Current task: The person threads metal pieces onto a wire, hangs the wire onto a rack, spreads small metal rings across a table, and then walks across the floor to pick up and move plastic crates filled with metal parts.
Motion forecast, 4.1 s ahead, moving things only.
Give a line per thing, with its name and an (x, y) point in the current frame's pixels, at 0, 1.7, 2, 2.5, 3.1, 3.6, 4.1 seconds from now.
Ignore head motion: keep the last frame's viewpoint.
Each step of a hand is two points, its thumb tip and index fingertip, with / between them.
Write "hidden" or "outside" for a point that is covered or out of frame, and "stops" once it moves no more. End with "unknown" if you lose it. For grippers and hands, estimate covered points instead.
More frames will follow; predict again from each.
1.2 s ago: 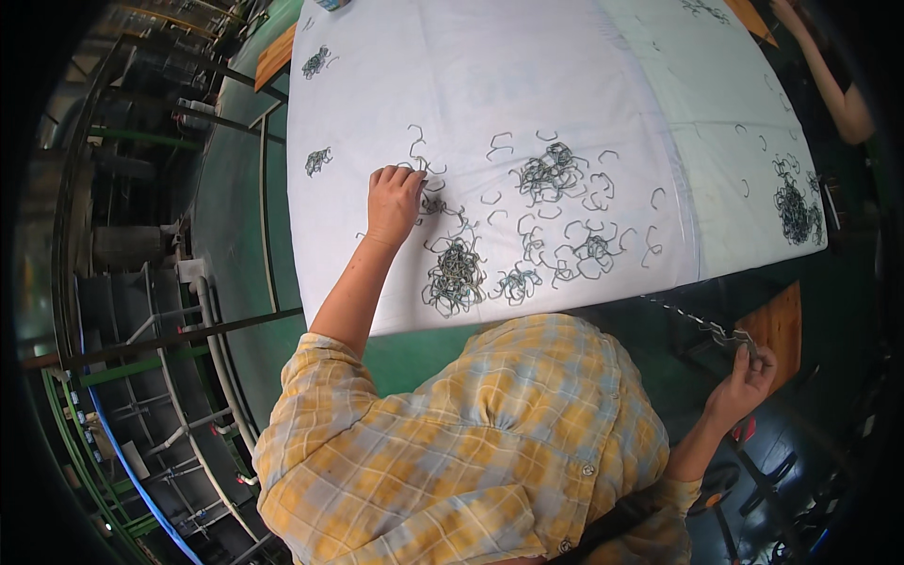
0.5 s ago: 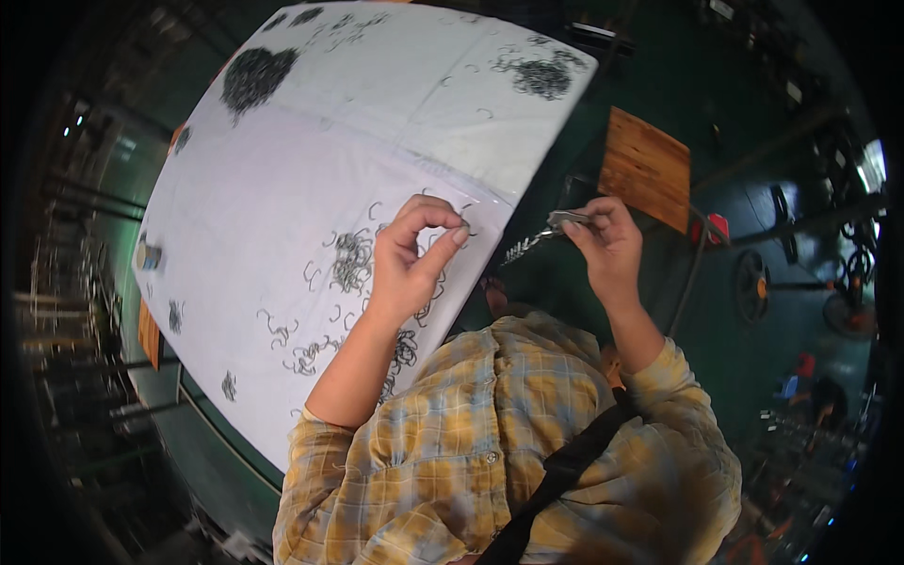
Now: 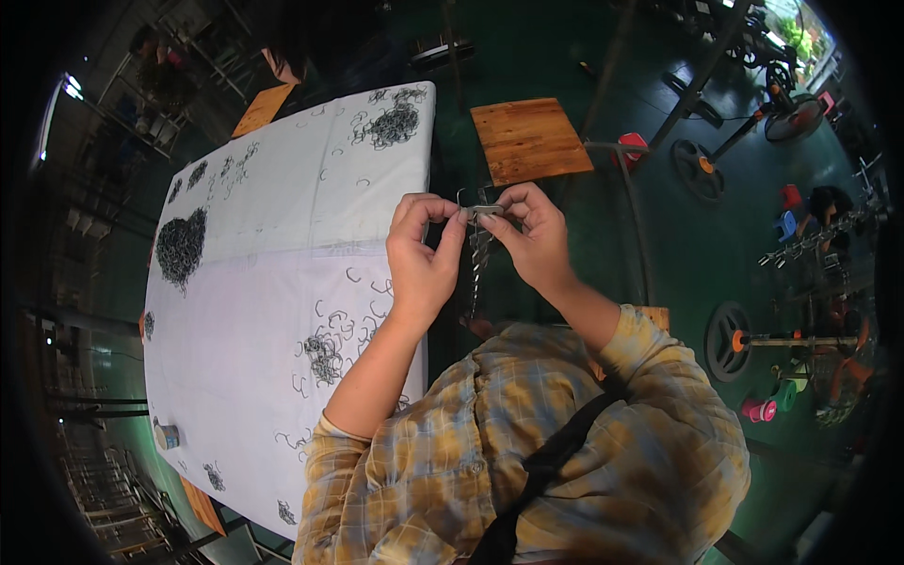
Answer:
wire strung with metal buckles: (479, 243) (827, 198) (833, 215) (811, 231) hidden hidden hidden
pile of small open metal rings: (333, 356) (333, 356) (333, 356) (333, 356) (333, 356) (326, 432) (305, 386)
left hand: (461, 219)/(454, 220) (449, 284)/(445, 268) (447, 287)/(445, 272) (447, 289)/(446, 274) (435, 360)/(422, 345) (441, 448)/(377, 463) (368, 370)/(318, 379)

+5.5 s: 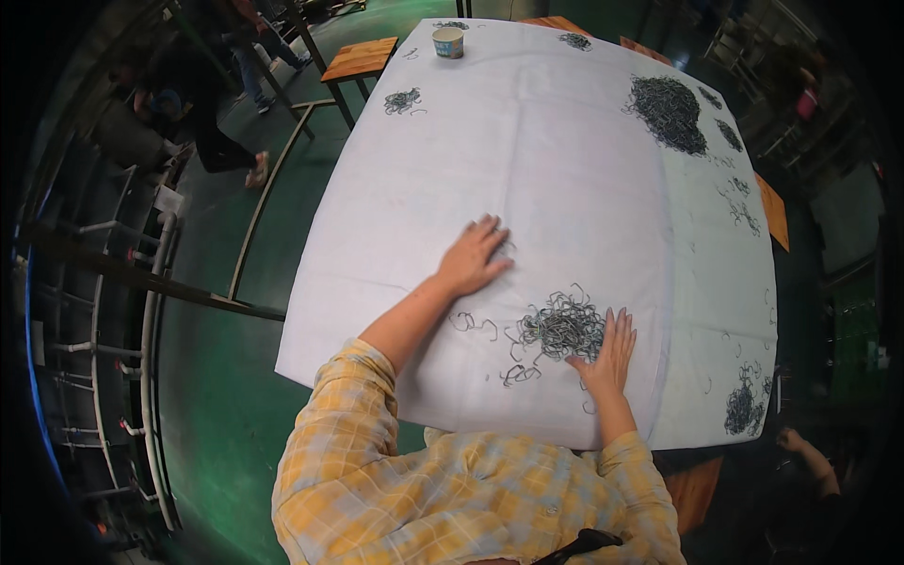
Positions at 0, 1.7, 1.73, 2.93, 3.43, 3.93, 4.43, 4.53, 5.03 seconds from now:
pile of small open metal rings: (565, 328) (580, 337) (583, 340) (691, 209) (679, 150) (679, 150) (679, 150) (679, 150) hidden
left hand: (504, 263)/(499, 230) (540, 270)/(556, 241) (544, 300)/(562, 260) (666, 295)/(658, 232) (696, 257)/(713, 235) (653, 216)/(634, 182) (529, 362)/(530, 327) (444, 408)/(431, 377) (378, 447)/(383, 449)
right hand: (565, 358)/(611, 311) (591, 310)/(620, 283) (592, 318)/(622, 290) (673, 333)/(704, 316) (680, 334)/(706, 319) (681, 327)/(706, 311) (687, 314)/(709, 302) (685, 305)/(708, 300) (327, 351)/(310, 330)

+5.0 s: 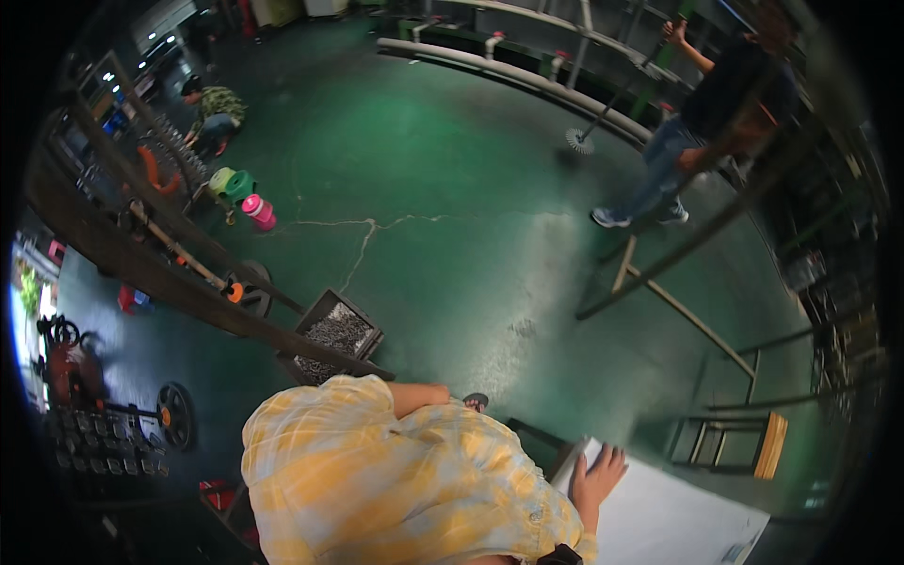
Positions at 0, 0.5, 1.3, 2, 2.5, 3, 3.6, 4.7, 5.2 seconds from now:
left hand: (449, 406)/(443, 403) (406, 415)/(402, 418) (360, 310)/(359, 316) (391, 221)/(389, 229) (377, 171)/(376, 175) (337, 130)/(337, 135) (302, 120)/(303, 124) (258, 61)/(257, 64) (259, 80)/(259, 81)
right hand: (584, 458)/(608, 445) (563, 364)/(571, 363) (459, 220)/(460, 221) (462, 23)/(461, 14) unknown

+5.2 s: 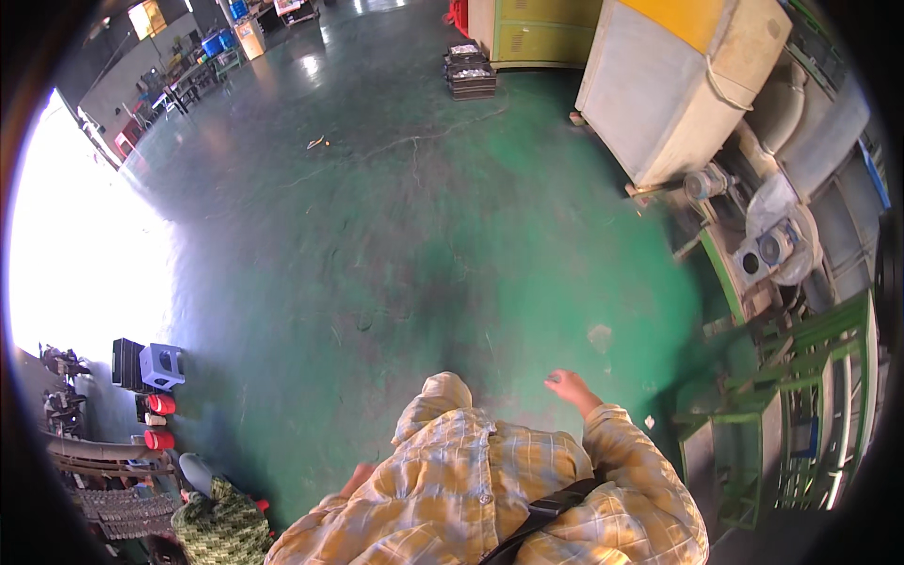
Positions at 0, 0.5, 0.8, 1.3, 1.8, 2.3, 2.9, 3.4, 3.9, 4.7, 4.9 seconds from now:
left hand: (380, 466)/(378, 470) (406, 203)/(402, 205) (408, 159)/(407, 163) (399, 176)/(399, 182) (434, 72)/(431, 76) (397, 81)/(396, 83) (434, 92)/(429, 98) (440, 100)/(435, 101) (430, 111)/(427, 110) stops
right hand: (542, 385)/(548, 378) (548, 251)/(554, 255) (531, 195)/(535, 199) (516, 122)/(521, 125) (501, 79)/(505, 83) (472, 77)/(476, 81) (483, 88)/(491, 90) (490, 93)/(496, 95) stops

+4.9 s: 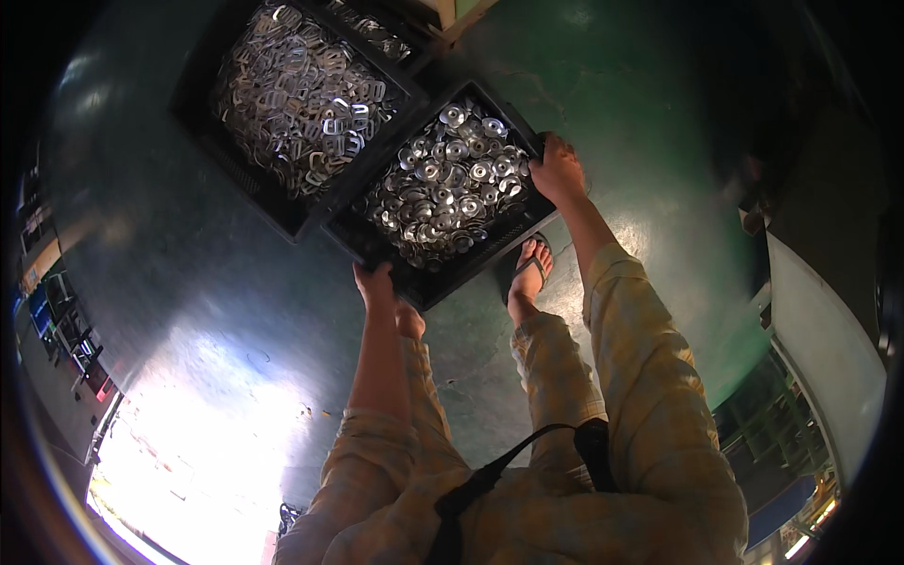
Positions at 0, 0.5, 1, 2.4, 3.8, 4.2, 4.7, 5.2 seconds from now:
black crate of round metal discs: (445, 189) (397, 198) (114, 115) stops
black crate of metal buckles: (302, 102) (302, 102) (302, 102) (302, 102) (414, 269) (431, 258) (407, 244) (443, 239)
left hand: (385, 263)/(368, 250) (398, 255)/(365, 247) (390, 324)/(372, 321) (206, 197)/(214, 191) (308, 252)/(299, 217) (397, 171)/(399, 126) (417, 154)/(431, 108) (384, 243)/(377, 190)
right hand: (533, 158)/(544, 143) (529, 149)/(559, 115) (614, 363)/(576, 349) (376, 274)/(419, 251) (477, 365)/(477, 355) (428, 350)/(420, 344) (392, 336)/(377, 338) (494, 316)/(507, 315)

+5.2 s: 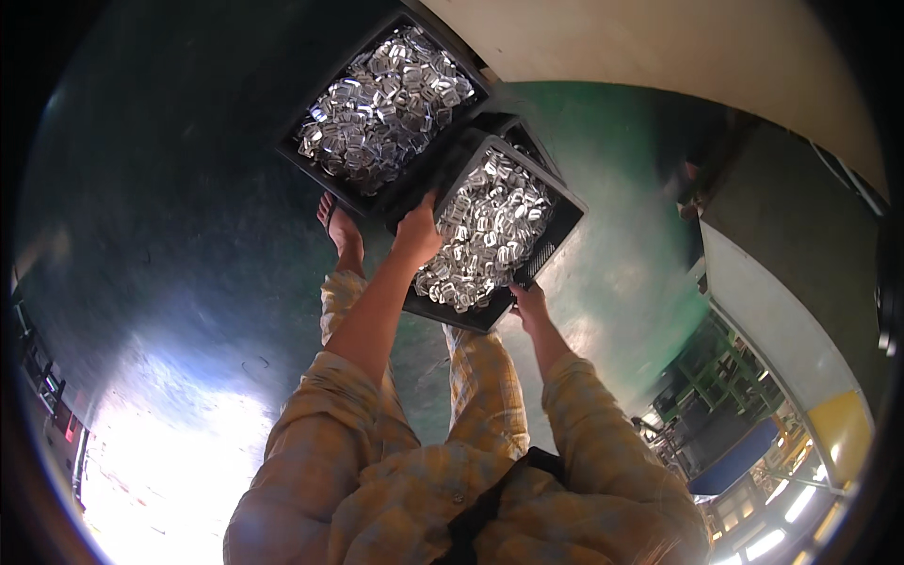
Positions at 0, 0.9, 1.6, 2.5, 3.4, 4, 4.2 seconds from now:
black crate of metal buckles: (486, 230) (504, 224) (480, 232) stops
black crate of metal buckles: (386, 110) (386, 110) (391, 116) (386, 117) (270, 327) (438, 420) (439, 416)
left hand: (442, 234)/(433, 193) (468, 200)/(468, 165) (318, 104)/(304, 94) (350, 192)/(331, 185) (212, 379)/(188, 354) (296, 402)/(280, 355) (313, 398)/(315, 357)
right hand: (508, 286)/(514, 285) (523, 277)/(526, 277) (430, 150)/(435, 160) (452, 54)/(465, 61) (346, 309)/(356, 265) (535, 451)/(539, 425) (519, 453)/(520, 433)

